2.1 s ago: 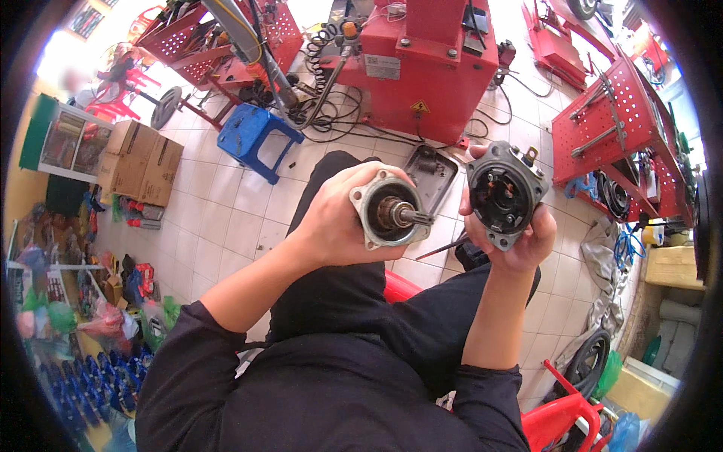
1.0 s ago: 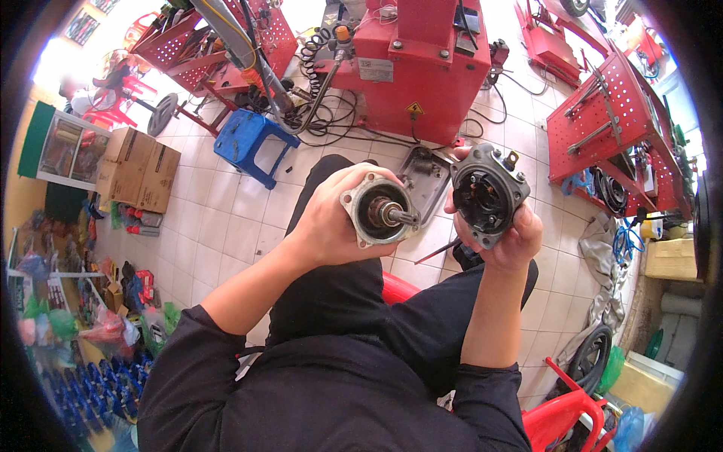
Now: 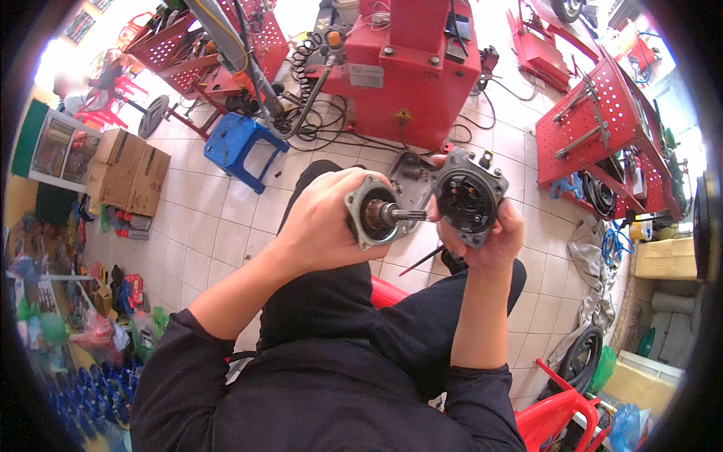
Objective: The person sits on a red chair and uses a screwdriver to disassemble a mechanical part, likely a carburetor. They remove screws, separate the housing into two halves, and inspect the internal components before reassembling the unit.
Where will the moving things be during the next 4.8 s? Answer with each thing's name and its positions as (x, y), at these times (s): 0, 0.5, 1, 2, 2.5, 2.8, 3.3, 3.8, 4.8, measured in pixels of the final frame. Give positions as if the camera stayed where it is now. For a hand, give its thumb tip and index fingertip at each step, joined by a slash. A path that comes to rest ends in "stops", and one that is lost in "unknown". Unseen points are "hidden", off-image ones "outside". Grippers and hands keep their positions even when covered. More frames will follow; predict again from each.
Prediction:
cylindrical metal motor body with shaft: (373, 211) (368, 213) (367, 199) (362, 190) (376, 207) (390, 258) (396, 242) (381, 203) (390, 199)
grey metal motor end cap: (468, 198) (414, 208) (468, 177) (495, 166) (453, 174) (456, 178) (455, 170) (462, 188) (438, 190)
yellow and red handled screwdriver: (441, 249) (452, 237) (493, 212) (489, 224) (448, 235) (459, 226) (456, 218) (437, 249) (440, 245)
left hand: (382, 237)/(384, 189) (385, 245)/(379, 180) (381, 228)/(378, 182) (378, 217)/(373, 188) (386, 244)/(385, 202) (405, 295)/(412, 227) (407, 286)/(414, 220) (388, 232)/(381, 188) (385, 227)/(370, 194)
right hand: (513, 197)/(441, 160) (403, 244)/(428, 172) (470, 207)/(474, 157) (523, 170)/(487, 153) (490, 163)/(431, 159) (494, 174)/(438, 162) (474, 174)/(457, 149) (498, 188)/(454, 162) (444, 188)/(435, 161)

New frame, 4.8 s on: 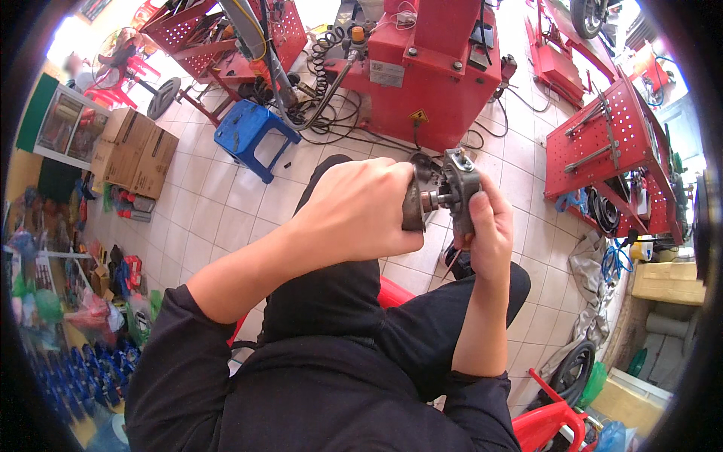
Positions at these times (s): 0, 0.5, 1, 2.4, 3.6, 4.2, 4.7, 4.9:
cylindrical metal motor body with shaft: (415, 200) (410, 193) (414, 205) (397, 236) hidden hidden (370, 230) (383, 220)
grey metal motor end cap: (461, 194) (435, 191) (438, 200) (425, 218) (405, 215) (406, 234) (409, 241) (405, 212)
yellow and red handled screwdriver: (460, 249) (462, 218) (464, 219) (461, 226) (479, 235) (470, 235) (471, 239) (455, 229)
left hand: (407, 227)/(395, 193) (424, 229)/(418, 190) (423, 238)/(409, 208) (418, 259)/(431, 225) (396, 273)/(423, 209) (397, 279)/(437, 226) (398, 278)/(429, 222) (415, 241)/(431, 186)
right hand: (469, 194)/(459, 165) (431, 215)/(440, 167) (442, 216)/(440, 169) (427, 241)/(424, 180) (445, 232)/(440, 186) (440, 233)/(426, 196) (441, 237)/(436, 184) (438, 229)/(432, 201)

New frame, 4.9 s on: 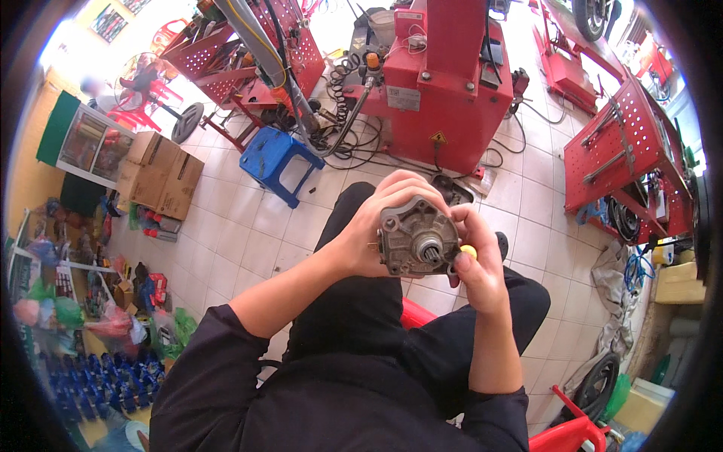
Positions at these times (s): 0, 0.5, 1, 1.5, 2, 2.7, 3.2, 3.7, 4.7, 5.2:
cylindrical metal motor body with shaft: (400, 247) (429, 222) (458, 197) (451, 203) (447, 217) (445, 211) (452, 198) (431, 191) hidden hidden
grey metal motor end cap: (420, 240) (430, 207) (427, 226) (412, 247) (412, 278) (412, 266) (425, 232) (457, 216) (482, 195) (479, 196)
yellow and red handled screwdriver: (467, 254) (456, 269) (467, 278) (462, 291) (468, 300) (466, 293) (469, 273) (467, 271) (501, 211) (498, 210)
left hand: (430, 266)/(444, 215) (434, 248)/(435, 193) (407, 222)/(420, 184) (393, 248)/(401, 199) (393, 274)/(401, 231) (393, 282)/(408, 223) (408, 234)/(423, 191) (446, 255)/(448, 172) (477, 219)/(490, 187) (475, 219)/(486, 192)
right hand: (450, 255)/(446, 227) (455, 214)/(452, 226) (431, 270)/(458, 245) (426, 285)/(455, 260) (421, 303)/(455, 270) (417, 294)/(449, 273) (428, 262)/(461, 265) (484, 219)/(473, 242) (475, 207)/(500, 178) (474, 205)/(496, 178)

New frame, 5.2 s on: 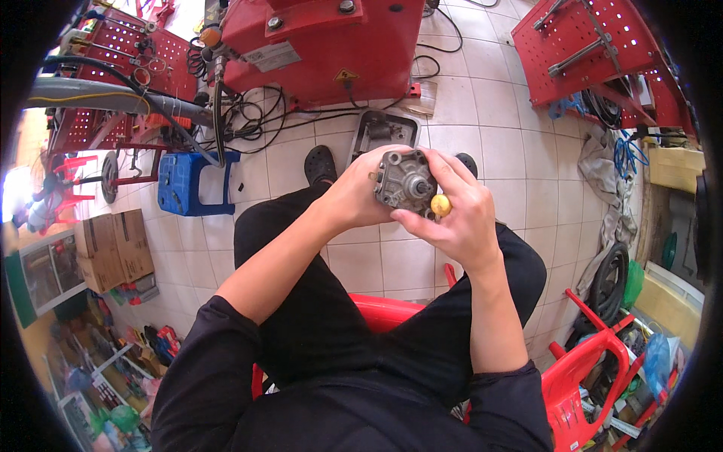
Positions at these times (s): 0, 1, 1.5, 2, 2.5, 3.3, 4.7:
cylindrical metal motor body with shaft: hidden (396, 166) (355, 111) (382, 127) (384, 126) (392, 135) (393, 137)
grey metal motor end cap: (407, 182) (443, 165) (557, 176) (551, 198) (555, 208) (547, 202) (545, 205)
yellow and red handled screwdriver: (441, 206) (464, 185) (485, 227) (478, 239) (476, 242) stops
left hand: (412, 209)/(419, 164) (377, 174)/(376, 154) (382, 124)/(369, 110) (405, 145)/(394, 123) (409, 142)/(397, 123) (417, 155)/(402, 124) (417, 159)/(405, 124)
right hand: (400, 211)/(426, 150) (439, 189)/(454, 137) (603, 202)/(539, 121) (607, 229)/(534, 131) (605, 238)/(540, 134) (601, 227)/(527, 136) (599, 226)/(527, 136)

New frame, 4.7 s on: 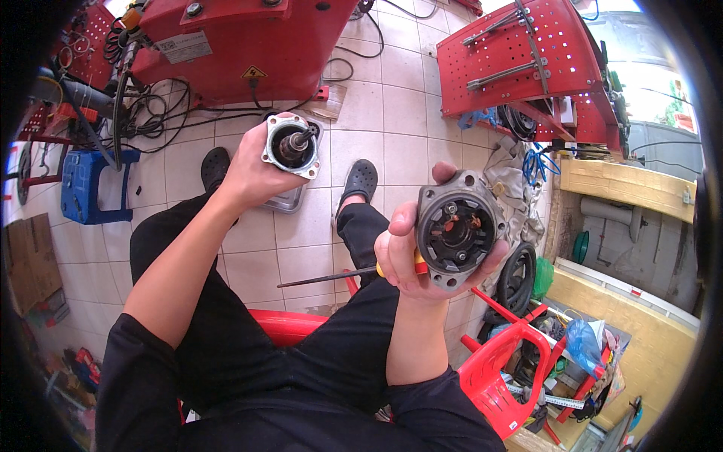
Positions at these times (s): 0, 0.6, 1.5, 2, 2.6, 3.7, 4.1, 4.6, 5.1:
cylindrical metal motor body with shaft: (291, 146) (293, 148) (293, 148) (293, 149) (293, 148) (310, 170) (308, 163) (303, 158) (312, 170)
grey metal motor end cap: (456, 228) (451, 229) (448, 229) (448, 230) (446, 232) (376, 174) (381, 173) (367, 158) (345, 165)
yellow and red handled screwdriver: (375, 269) (373, 269) (371, 268) (371, 268) (369, 269) (362, 236) (358, 236) (384, 191) (365, 193)
left hand: (315, 171)/(306, 131) (316, 171)/(305, 135) (315, 171)/(305, 134) (314, 173)/(306, 137) (314, 172)/(306, 136) (317, 196)/(322, 150) (315, 187)/(317, 143) (312, 178)/(310, 139) (312, 187)/(311, 163)
right hand: (515, 249)/(443, 155) (512, 252)/(432, 157) (510, 251)/(430, 157) (510, 251)/(428, 157) (509, 251)/(428, 156) (401, 175)/(374, 147) (414, 174)/(373, 150) (345, 172)/(378, 140) (335, 174)/(348, 151)

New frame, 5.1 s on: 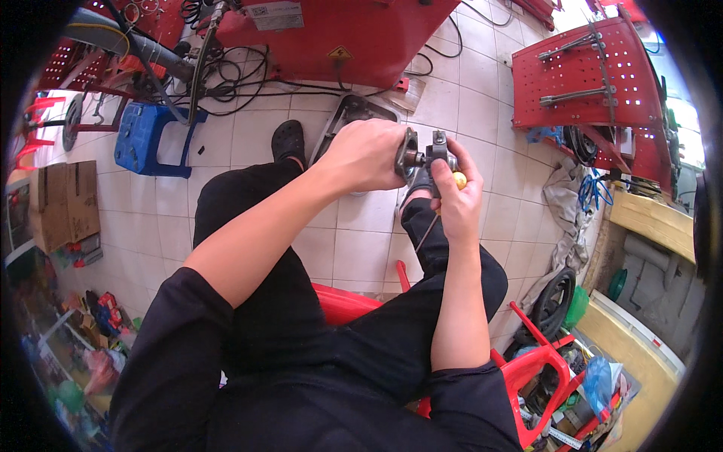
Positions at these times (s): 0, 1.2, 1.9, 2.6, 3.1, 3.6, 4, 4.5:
cylindrical metal motor body with shaft: (406, 155) (393, 165) stops
grey metal motor end cap: (439, 156) (407, 163) (408, 165) (408, 164) (410, 164) (414, 166) (405, 173) (410, 168)
yellow and red handled screwdriver: (454, 185) (433, 179) (432, 184) (417, 205) (414, 210) (432, 187) (428, 190) (426, 219)
left hand: (403, 171)/(405, 148) (390, 191)/(377, 172) (397, 189)/(393, 162) (397, 176)/(392, 154) (382, 183)/(380, 165) (385, 180)/(383, 161) (378, 184)/(377, 164) (387, 175)/(386, 157)
right hand: (432, 163)/(441, 143) (413, 155)/(412, 143) (408, 167)/(411, 139) (410, 169)/(413, 137) (415, 163)/(411, 139) (408, 190)/(411, 142) (398, 198)/(401, 147) (417, 148)/(408, 175)

